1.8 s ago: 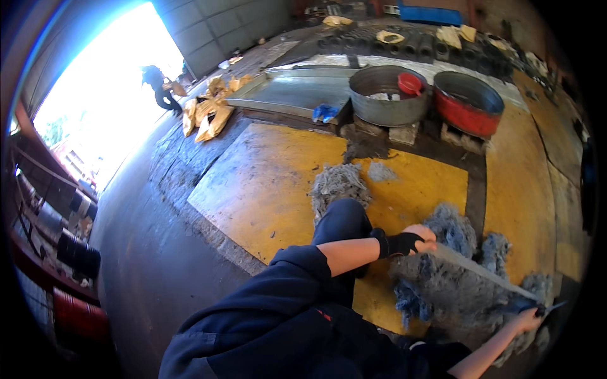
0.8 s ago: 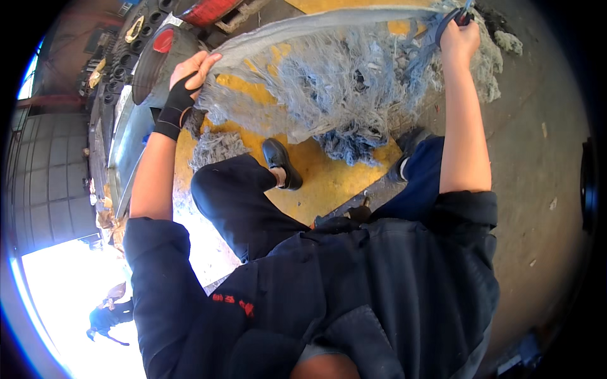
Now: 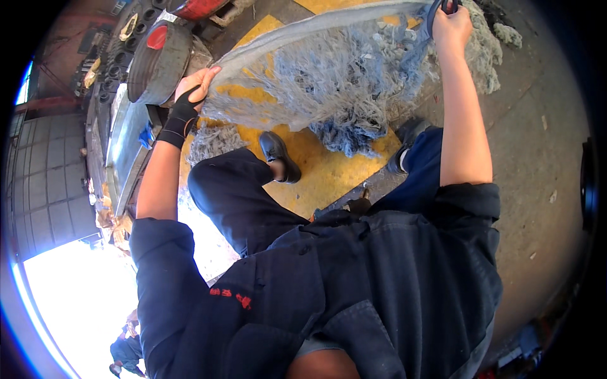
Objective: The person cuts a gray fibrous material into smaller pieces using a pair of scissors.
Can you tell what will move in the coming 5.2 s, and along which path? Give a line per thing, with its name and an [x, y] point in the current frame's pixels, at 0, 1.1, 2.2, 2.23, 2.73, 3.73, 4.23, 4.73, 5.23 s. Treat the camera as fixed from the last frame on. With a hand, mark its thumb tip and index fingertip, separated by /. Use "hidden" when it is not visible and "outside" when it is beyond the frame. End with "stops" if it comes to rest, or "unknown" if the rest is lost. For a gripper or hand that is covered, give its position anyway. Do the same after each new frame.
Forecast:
black-handled scissors: [444, 8] [434, 20] [387, 27] [382, 26] [374, 24] hidden hidden [411, 18] [404, 12]
frayed gray fibrous sheet: [318, 68] [336, 75] [355, 67] [354, 67] [354, 61] [335, 62] [333, 71] [328, 64] [332, 67]
left hand: [217, 70]/[214, 75] [247, 79]/[247, 72] [305, 106]/[300, 110] [307, 107]/[303, 110] [332, 94]/[331, 83] [271, 56]/[267, 55] [267, 49]/[264, 50] [264, 62]/[265, 63] [284, 72]/[288, 73]
right hand: [442, 7]/[452, 9] [443, 2]/[452, 9] outside outside outside outside outside outside outside

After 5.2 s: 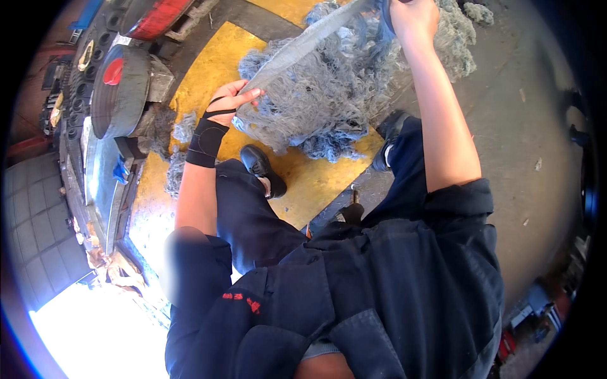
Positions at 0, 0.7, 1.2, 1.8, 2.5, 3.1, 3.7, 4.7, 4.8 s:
black-handled scissors: [389, 11] [407, 2] [385, 14] [290, 123] [286, 119] [285, 117] [285, 106] [306, 76] [303, 77]
frayed gray fibrous sheet: [313, 81] [307, 79] [304, 99] [299, 100] [301, 100] [299, 97] [302, 93] [296, 112] [296, 112]
left hand: [258, 91]/[262, 90] [265, 110]/[269, 101] [260, 96]/[266, 95] [247, 96]/[254, 95] [259, 101]/[265, 100] [258, 101]/[264, 107] [261, 96]/[267, 106] [271, 127]/[277, 119] [267, 128]/[274, 119]
right hand: outside outside [364, 15]/[391, 18] [277, 113]/[299, 142] [272, 107]/[289, 137] [275, 112]/[300, 134] [273, 104]/[300, 127] [309, 89]/[319, 88] [308, 90]/[318, 84]

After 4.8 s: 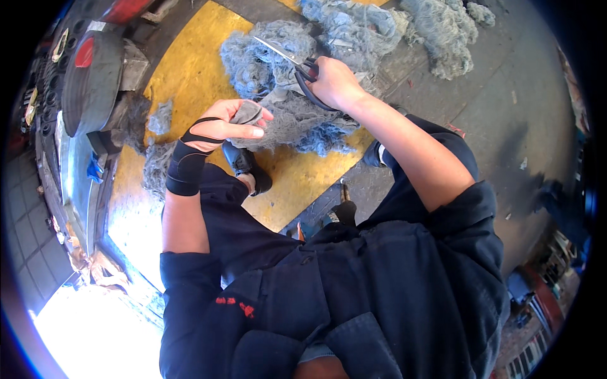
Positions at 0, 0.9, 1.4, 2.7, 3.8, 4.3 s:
black-handled scissors: [301, 68] [265, 105] [274, 87] [491, 72] [493, 33] [499, 40]
frayed gray fibrous sheet: [297, 116] [281, 134] [270, 127] [259, 79] [388, 77] [380, 83]
left hand: [262, 133]/[269, 120] [284, 199]/[291, 190] [279, 180]/[287, 171] [75, 163]/[81, 169] [320, 132]/[325, 111] [293, 142]/[290, 128]
right hand: [306, 84]/[317, 77] [277, 104]/[275, 99] [290, 95]/[288, 81] [487, 60]/[488, 64] [483, 11]/[485, 14] [494, 18]/[491, 21]

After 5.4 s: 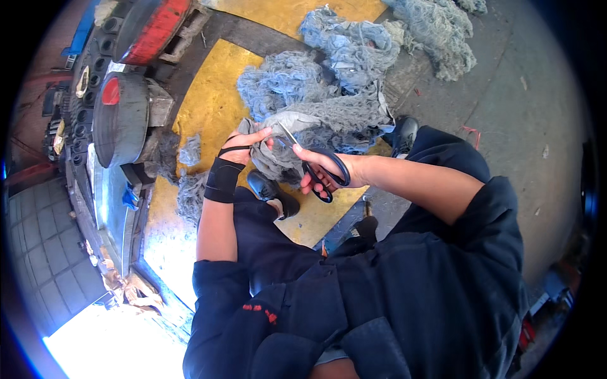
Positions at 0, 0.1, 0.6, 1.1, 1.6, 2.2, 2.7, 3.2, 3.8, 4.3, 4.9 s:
black-handled scissors: [312, 162] [309, 155] [302, 145] [304, 149] [302, 143] [316, 90] [329, 82] [347, 77] [355, 57] [391, 49] [397, 54]
frayed gray fibrous sheet: [327, 121] [327, 119] [325, 115] [326, 114] [328, 116] [340, 126] [340, 126] [340, 126] [340, 126] [340, 126] [346, 111]
gray fibrous strip: hidden hidden hidden hidden hidden [274, 156] [217, 144] [147, 210] [145, 229] hidden hidden
left hand: [268, 129]/[268, 133] [271, 128]/[273, 132] [271, 125]/[273, 131] [269, 125]/[271, 131] [272, 130]/[273, 135] [264, 127]/[266, 132] [178, 130]/[181, 123] [106, 213]/[105, 213] [123, 237]/[118, 238] [248, 129]/[247, 127] [316, 114]/[316, 114]
right hand: [296, 144]/[309, 187] [295, 137]/[306, 180] [287, 130]/[310, 164] [291, 130]/[310, 170] [287, 133]/[314, 160] [302, 77]/[317, 109] [304, 69]/[317, 89] [322, 66]/[338, 80] [331, 49]/[345, 67] [374, 22]/[377, 42] [374, 22]/[374, 48]

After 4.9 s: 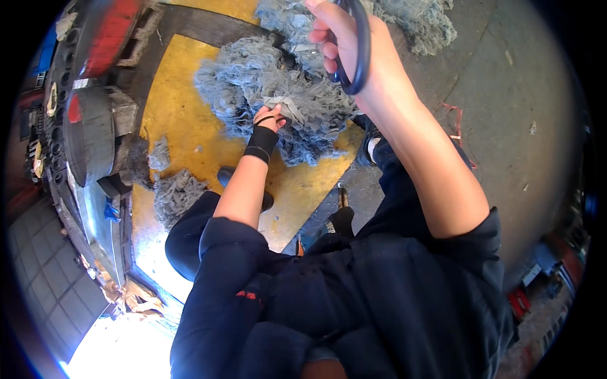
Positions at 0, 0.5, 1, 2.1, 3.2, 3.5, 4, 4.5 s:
black-handled scissors: [351, 38] [316, 9] [262, 66] [237, 60] [246, 98] [265, 76] [268, 57] [287, 49]
frayed gray fibrous sheet: [303, 104] [276, 173] [127, 211] [249, 320] [216, 329] [270, 335] [190, 174] [121, 258]
left hand: [277, 103]/[278, 103] [132, 112]/[150, 89] unknown
right hand: [316, 0]/[320, 34] [292, 13]/[318, 26] [273, 84]/[283, 82] [230, 94]/[241, 71] [232, 153]/[225, 130] [215, 109]/[213, 101] [234, 74]/[270, 72] [255, 57]/[281, 62]

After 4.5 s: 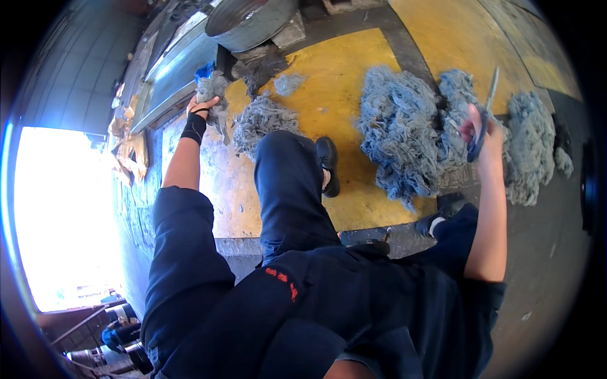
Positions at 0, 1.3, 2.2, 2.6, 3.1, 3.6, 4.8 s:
black-handled scissors: [482, 118] [525, 158] [507, 137] [460, 106] [471, 113] [545, 136] [477, 94]
blue-gray fiber clump: [398, 128] [407, 127] [418, 125] [416, 97] [417, 104] [432, 115] [408, 87]
left hand: [219, 97]/[208, 90] [404, 170]/[409, 149] [410, 125]/[396, 117] [405, 73]/[404, 67] [403, 73]/[400, 80] [394, 96]/[382, 88] [385, 53]/[398, 59]
right hand: [471, 106]/[469, 120] [528, 139]/[520, 143] [500, 118]/[497, 124] [446, 114]/[457, 119] [460, 107]/[463, 105] [537, 125]/[532, 119] [464, 76]/[457, 88]

